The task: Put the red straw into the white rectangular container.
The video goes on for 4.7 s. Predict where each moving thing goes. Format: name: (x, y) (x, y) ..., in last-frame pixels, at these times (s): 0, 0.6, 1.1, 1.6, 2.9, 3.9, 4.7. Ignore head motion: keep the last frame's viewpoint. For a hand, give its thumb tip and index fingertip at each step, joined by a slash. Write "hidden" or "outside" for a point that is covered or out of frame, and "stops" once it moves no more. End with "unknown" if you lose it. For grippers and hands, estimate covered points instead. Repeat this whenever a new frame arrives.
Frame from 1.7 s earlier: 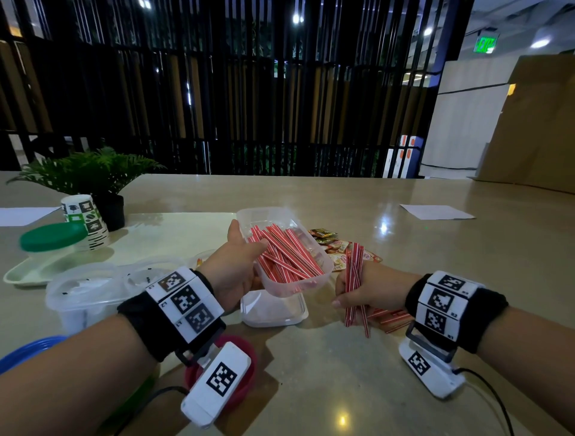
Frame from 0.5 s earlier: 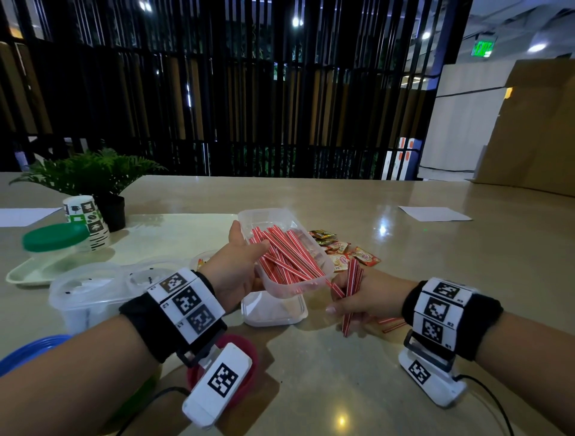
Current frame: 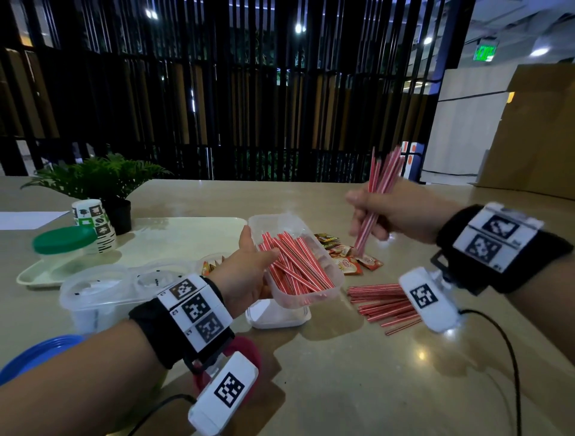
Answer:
clear rectangular container: (295, 261) (312, 266) (305, 263) (292, 258) stops
bunch of red straws: (376, 200) (322, 247) hidden hidden hidden hidden hidden
bunch of red straws: (377, 291) (377, 291) (377, 291) (377, 291) (360, 281) (368, 244) (345, 257)
left hand: (277, 250)/(268, 222) (292, 250)/(289, 225) (285, 251)/(282, 227) (274, 247)/(272, 229) (273, 248)/(265, 226) stops
right hand: (346, 197)/(354, 224) (301, 256)/(310, 260) (316, 219)/(320, 220) (393, 294)/(372, 281) (376, 287)/(363, 274) (352, 252)/(371, 262) (323, 268)/(337, 272)

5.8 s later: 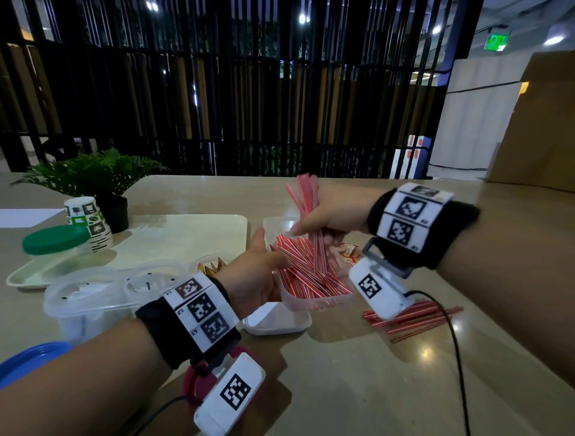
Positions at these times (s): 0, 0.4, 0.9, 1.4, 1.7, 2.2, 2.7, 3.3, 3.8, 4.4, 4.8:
clear rectangular container: (307, 265) (303, 265) (295, 258) (298, 258) (296, 258) (293, 260) (293, 261) (289, 262) (290, 263) stops
bunch of red straws: (313, 220) (312, 265) hidden hidden hidden hidden hidden hidden hidden hidden hidden
bunch of red straws: (406, 314) (406, 314) (406, 314) (406, 314) (379, 300) (364, 289) (360, 262) (340, 268) (339, 282) (345, 291) (352, 251)
left hand: (288, 264)/(290, 225) (284, 265)/(281, 225) (279, 257)/(273, 222) (280, 256)/(270, 224) (278, 257)/(271, 224) (275, 259)/(270, 227) (276, 259)/(268, 225) (269, 260)/(262, 223) (271, 260)/(265, 226) (272, 261)/(270, 226) (274, 265)/(271, 227)
right hand: (290, 233)/(306, 236) (288, 254)/(301, 250) (353, 231)/(352, 224) (403, 317)/(384, 301) (389, 307)/(382, 297) (377, 300)/(363, 284) (364, 267)/(365, 270) (326, 240)/(350, 267) (328, 268)/(342, 281) (331, 295)/(334, 290) (337, 248)/(346, 253)

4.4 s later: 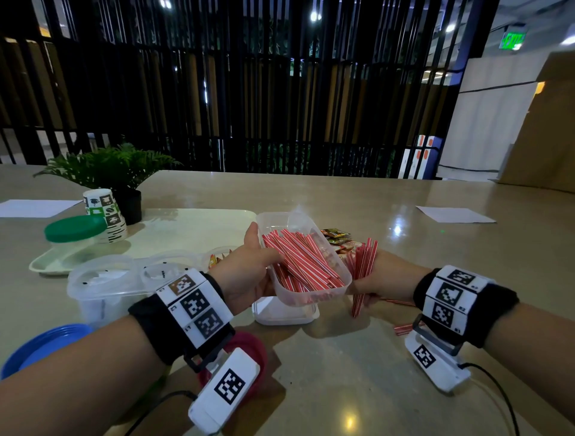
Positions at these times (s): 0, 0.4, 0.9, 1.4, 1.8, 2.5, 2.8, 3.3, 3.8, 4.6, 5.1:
clear rectangular container: (303, 258) (303, 260) (317, 262) (312, 262) (300, 256) (309, 252) (309, 252) (314, 255) (314, 254) (306, 255) (305, 256)
bunch of red straws: (363, 276) (371, 238) (321, 212) (308, 254) hidden hidden hidden hidden hidden hidden hidden
small bunch of red straws: (403, 319) (403, 319) (403, 319) (403, 319) (403, 319) (403, 319) (418, 310) (420, 308) (408, 304) (386, 252) (375, 257)
left hand: (283, 255)/(281, 221) (285, 259)/(282, 221) (294, 259)/(294, 222) (293, 258)/(282, 218) (280, 256)/(274, 219) (290, 249)/(283, 218) (290, 251)/(281, 218) (295, 252)/(289, 220) (293, 252)/(285, 219) (286, 253)/(282, 219) (283, 257)/(278, 221)
right hand: (340, 290)/(343, 285) (347, 243)/(356, 249) (304, 226)/(317, 229) (288, 232)/(309, 238) (353, 217)/(347, 211) (435, 337)/(403, 295) (436, 328)/(419, 311) (418, 313)/(409, 305) (408, 308)/(402, 306) (359, 255)/(379, 268) (356, 234)/(372, 267)

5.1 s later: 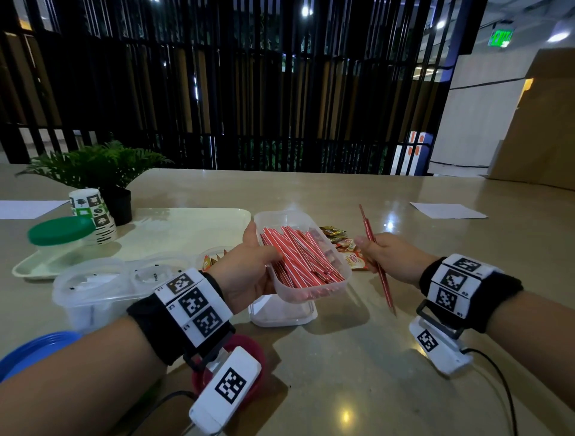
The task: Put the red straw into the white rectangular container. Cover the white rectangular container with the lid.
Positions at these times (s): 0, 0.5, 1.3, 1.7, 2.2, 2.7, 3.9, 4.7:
clear rectangular container: (302, 256) (304, 257) (309, 258) (309, 258) (297, 248) (239, 227) (189, 224) (186, 222)
white rectangular lid: (282, 310) (282, 310) (282, 310) (282, 310) (282, 310) (282, 310) (127, 176) (131, 192)
small bunch of red straws: (377, 259) (366, 270) (345, 185) (303, 228) hidden hidden hidden hidden
left hand: (279, 257)/(273, 220) (284, 255)/(274, 218) (290, 260)/(277, 216) (287, 256)/(279, 211) (278, 249)/(265, 215) (217, 229)/(200, 191) (184, 205)/(180, 183) (158, 192)/(170, 176)
right hand: (353, 233)/(370, 266) (351, 268)/(360, 275) (330, 182)/(332, 190) (296, 236)/(296, 239) (303, 202)/(301, 200) (306, 281)/(320, 284) (185, 206)/(199, 196) (176, 205)/(192, 182)

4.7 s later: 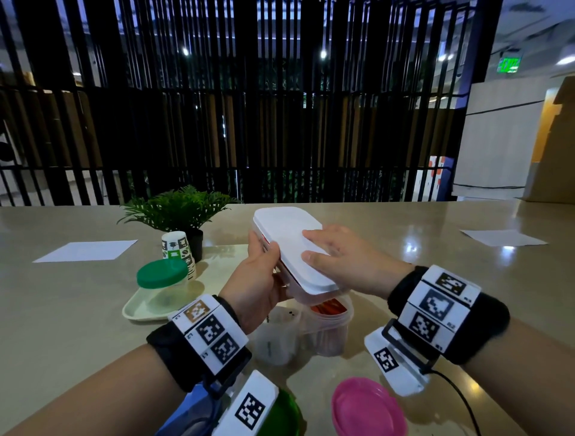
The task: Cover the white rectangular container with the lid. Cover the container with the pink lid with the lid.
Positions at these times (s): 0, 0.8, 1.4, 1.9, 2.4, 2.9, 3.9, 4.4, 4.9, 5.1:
clear rectangular container: (299, 265) (290, 254) (294, 270) (305, 241) (301, 248) (288, 232) (260, 252) (268, 258) stops
white rectangular lid: (296, 247) (288, 241) (294, 262) (306, 227) (302, 237) (288, 221) (260, 243) (268, 249) stops
left hand: (276, 239)/(279, 223) (278, 245)/(269, 219) (253, 225)/(272, 244) (266, 233)/(272, 236) (249, 218)/(265, 231) (251, 223)/(250, 211) (235, 233)/(237, 230) (241, 242)/(232, 237) (235, 240)/(228, 238) (232, 231)/(226, 230)
right hand: (302, 252)/(302, 228) (301, 245)/(307, 242) (311, 265)/(313, 267) (342, 228)/(333, 254) (349, 215)/(341, 243) (334, 242)/(329, 246) (323, 325)/(304, 285) stops

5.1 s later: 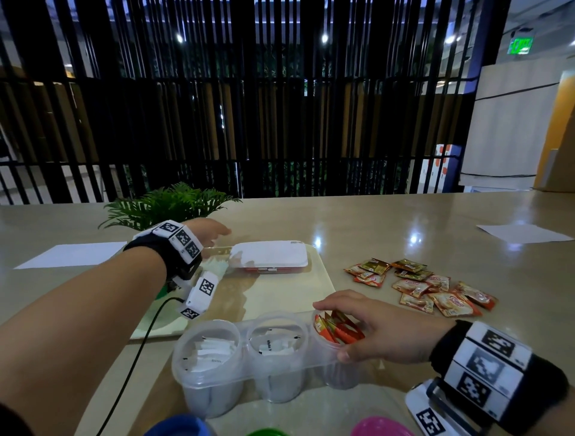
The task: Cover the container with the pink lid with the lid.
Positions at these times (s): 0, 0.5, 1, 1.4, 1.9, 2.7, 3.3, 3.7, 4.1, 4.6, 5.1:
bunch of red and gold sauce packets: (338, 328) (338, 328) (338, 328) (339, 329) (331, 331) (337, 343) (346, 336) (342, 340) (339, 337) (347, 337) (342, 340)
left hand: (228, 234)/(222, 232) (264, 244)/(266, 224) (337, 365)/(320, 300) (330, 378)/(319, 325) (326, 377)/(317, 319) (328, 382)/(319, 318) (327, 382)/(329, 304) (329, 377)/(327, 330) (328, 374)/(328, 319) (327, 376)/(328, 315) (327, 382)/(323, 309)
right hand: (331, 353)/(309, 301) (332, 353)/(309, 301) (340, 335)/(327, 291) (333, 345)/(336, 309) (323, 352)/(331, 334) (343, 367)/(340, 370) (350, 321)/(329, 314) (338, 331)/(324, 333) (334, 323)/(333, 326) (340, 330)/(336, 320) (336, 336)/(323, 334)

